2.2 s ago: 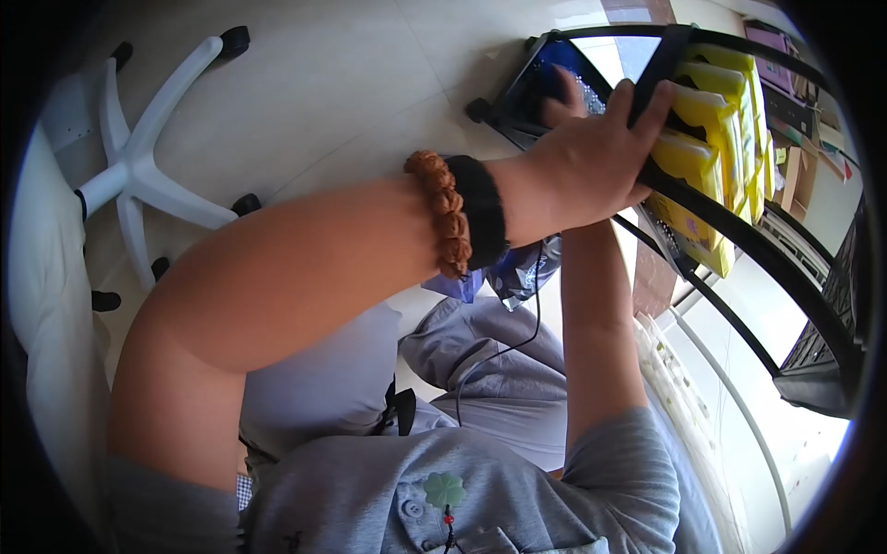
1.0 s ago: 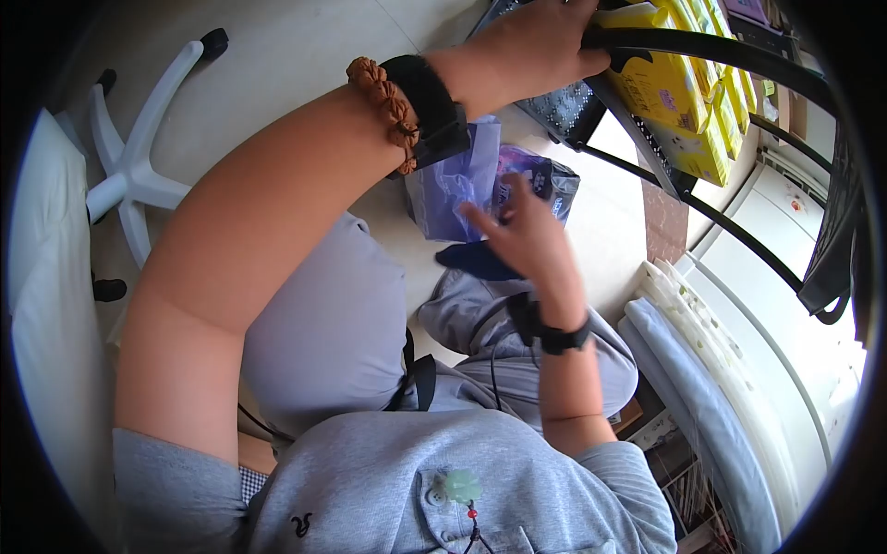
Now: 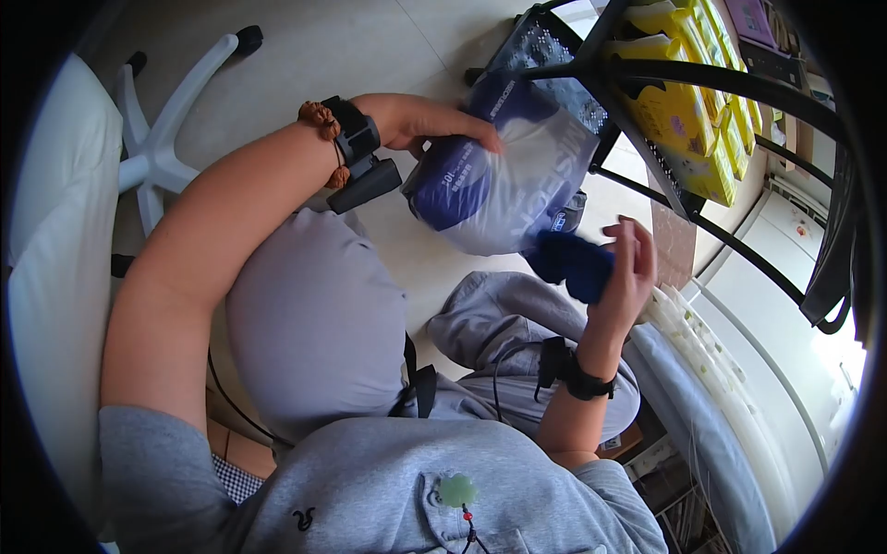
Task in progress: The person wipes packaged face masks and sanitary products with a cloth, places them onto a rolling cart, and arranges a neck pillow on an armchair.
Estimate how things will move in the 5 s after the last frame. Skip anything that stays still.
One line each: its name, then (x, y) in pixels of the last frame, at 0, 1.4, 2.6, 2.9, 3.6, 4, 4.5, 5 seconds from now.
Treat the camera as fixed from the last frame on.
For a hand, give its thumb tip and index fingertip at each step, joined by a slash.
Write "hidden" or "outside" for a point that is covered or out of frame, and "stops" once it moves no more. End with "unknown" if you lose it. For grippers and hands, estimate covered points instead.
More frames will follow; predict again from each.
dark blue cloth: (571, 263) (496, 270) (462, 172) (478, 172) (460, 172) (514, 217) (488, 193) (473, 225)
blue and white MISECR soft pack: (506, 169) (521, 176) (408, 176) (411, 174) (410, 174) (430, 176) (438, 148) (470, 139)
left hand: (499, 154)/(482, 133) (497, 151)/(489, 151) (416, 165)/(423, 141) (432, 154)/(425, 131) (450, 118)/(445, 107) (455, 109)/(449, 106) (471, 127)/(473, 120) (479, 53)/(482, 45)
right hand: (615, 225)/(617, 214) (540, 224)/(547, 199) (466, 160)/(480, 139) (484, 162)/(493, 146) (438, 203)/(438, 180) (549, 190)/(551, 176) (509, 167)/(507, 156) (493, 204)/(499, 184)

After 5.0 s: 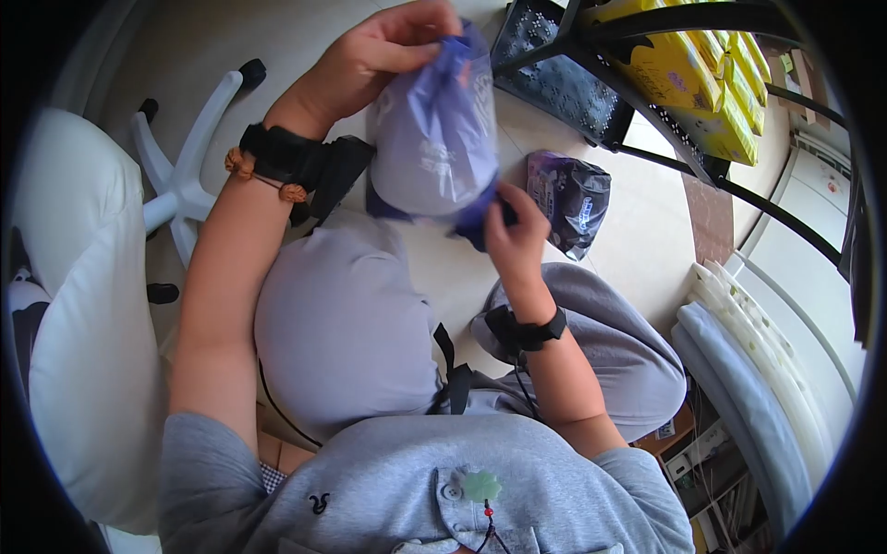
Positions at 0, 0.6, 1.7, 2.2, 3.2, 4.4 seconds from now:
dark blue cloth: (482, 222) (516, 141) (544, 167) (508, 143) (600, 190) (565, 213)
blue and white MISECR soft pack: (434, 138) (422, 181) (470, 125) (471, 121) (491, 176) (575, 127)
left hand: (434, 54)/(438, 45) (463, 81)/(479, 94) (439, 77)/(410, 54) (407, 60)/(423, 81) (405, 107)/(420, 115) (486, 81)/(503, 19)
right hand: (499, 198)/(501, 177) (515, 124)/(523, 100) (540, 128)/(542, 137) (446, 166)/(442, 138) (634, 189)/(636, 167) (622, 174)/(627, 162)

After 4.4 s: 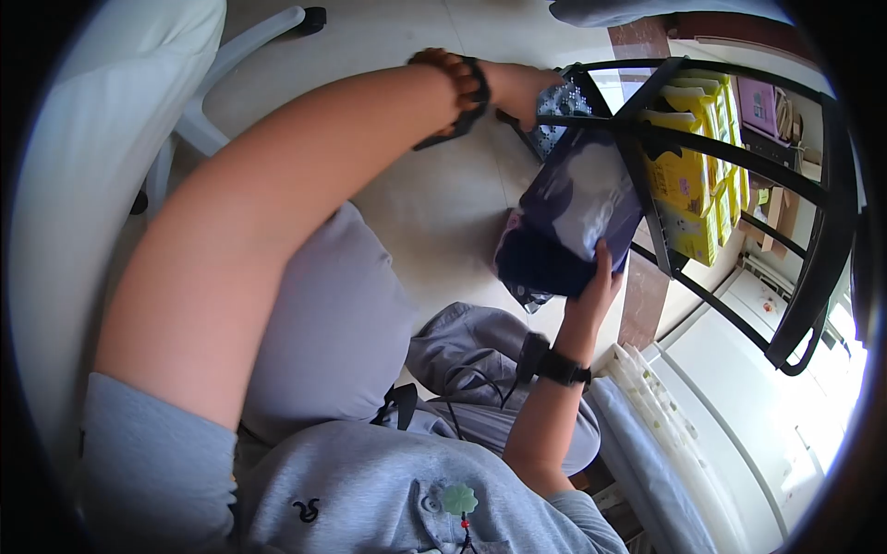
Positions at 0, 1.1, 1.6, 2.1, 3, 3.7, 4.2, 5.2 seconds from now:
dark blue cloth: (541, 263) (586, 223) (508, 205) (542, 179) (590, 178) (544, 149) (570, 171) (615, 241)
blue and white MISECR soft pack: (585, 194) (602, 113) (619, 124) stops
purple and pink sanitary pack: (520, 277) (520, 277) (561, 275) (550, 254) (536, 245) (555, 241) (523, 241) (578, 230)
left hand: (525, 129)/(560, 86) (538, 138)/(538, 107) (518, 215)/(522, 200) (550, 196)/(537, 178) (577, 194)/(578, 184) (573, 134)/(566, 164) (534, 255)/(555, 211) (576, 274)/(634, 171)
right hand: (603, 244)/(606, 236) (616, 214)/(630, 213) (589, 282)/(601, 283) (578, 270)/(574, 273) (581, 248)/(580, 242) (612, 280)/(603, 245) (585, 266)/(600, 211) (639, 256)/(627, 223)

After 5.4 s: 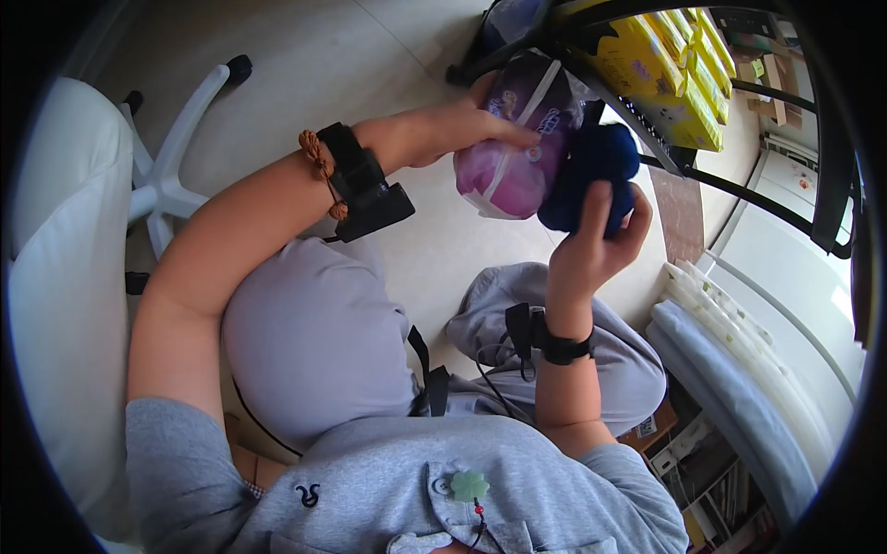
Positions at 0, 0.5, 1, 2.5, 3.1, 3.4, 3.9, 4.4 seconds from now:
dark blue cloth: (593, 173) (600, 174) (575, 214) (545, 204) (511, 247) (554, 229) (554, 192) (538, 196)
blue and white MISECR soft pack: (516, 24) (516, 24) (516, 24) (516, 24) (516, 24) (516, 24) (516, 24) (533, 48)
purple and pink sanitary pack: (520, 136) (510, 185) (497, 179) (509, 135) (515, 150) (566, 152) (591, 145) (570, 134)
left hand: (533, 145)/(524, 102) (507, 180)/(535, 120) (499, 163)/(517, 137) (498, 107)/(502, 126) (505, 184)/(533, 124) (488, 69)/(485, 35) (477, 46)/(477, 32) (551, 35)/(548, 10)
right hand: (596, 184)/(614, 180) (610, 184)/(606, 165) (593, 202)/(591, 188) (557, 196)/(565, 183) (540, 167)/(552, 168) (600, 177)/(606, 170) (619, 168)/(637, 166) (586, 157)/(607, 153)

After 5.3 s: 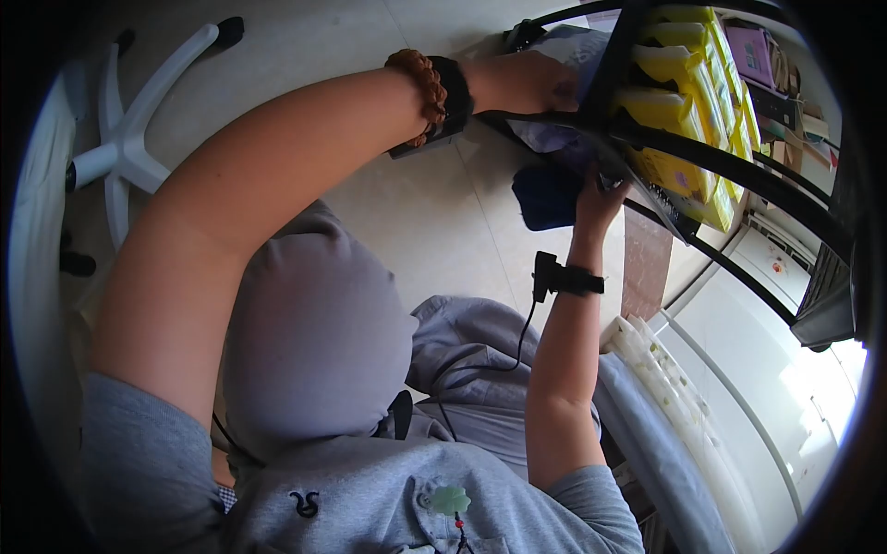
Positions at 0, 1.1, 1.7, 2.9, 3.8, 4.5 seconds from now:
dark blue cloth: (546, 197) (645, 305) (695, 338) hidden hidden hidden
blue and white MISECR soft pack: (575, 66) (464, 60) stops
black tiered rolling cart: (672, 141) (672, 141) (653, 87) hidden hidden hidden
left hand: (572, 107)/(568, 94) (506, 46)/outside (416, 433)/(417, 433) unknown
right hand: (593, 160)/(625, 160) (730, 307)/(743, 296) (717, 327)/(721, 318) unknown

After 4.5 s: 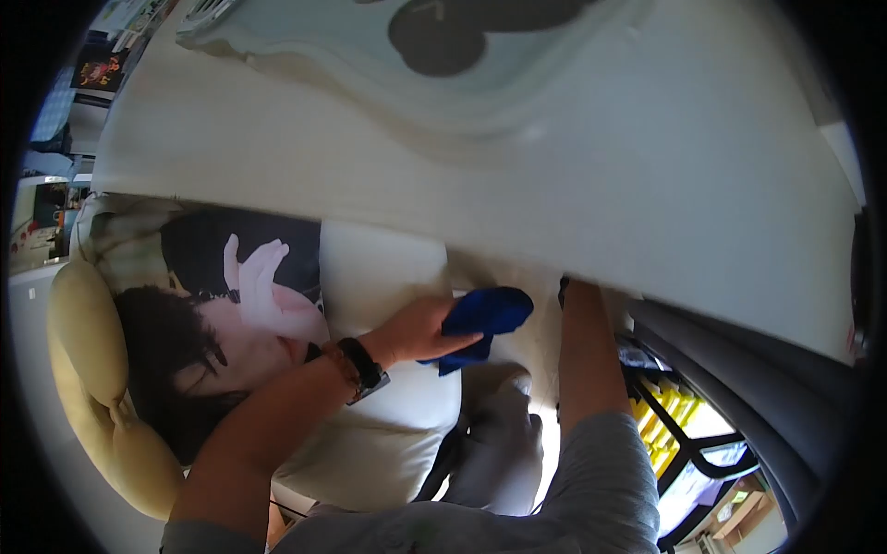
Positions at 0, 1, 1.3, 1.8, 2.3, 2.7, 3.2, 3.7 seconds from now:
dark blue cloth: (481, 321) (487, 320) (481, 511) outside (128, 471) (168, 517) (146, 479) (206, 540)
white swivel armchair: (326, 353) (326, 353) (326, 353) (326, 353) (266, 349) (286, 346) (304, 370) (377, 355)
left hand: (476, 339)/(475, 313) (483, 334)/(477, 308) (480, 532)/(464, 487) outside (132, 471)/(115, 436) (168, 516)/(162, 488) (145, 469)/(123, 408) (200, 541)/(172, 478)
right hand: (557, 254)/(560, 242) outside/(679, 516) unknown

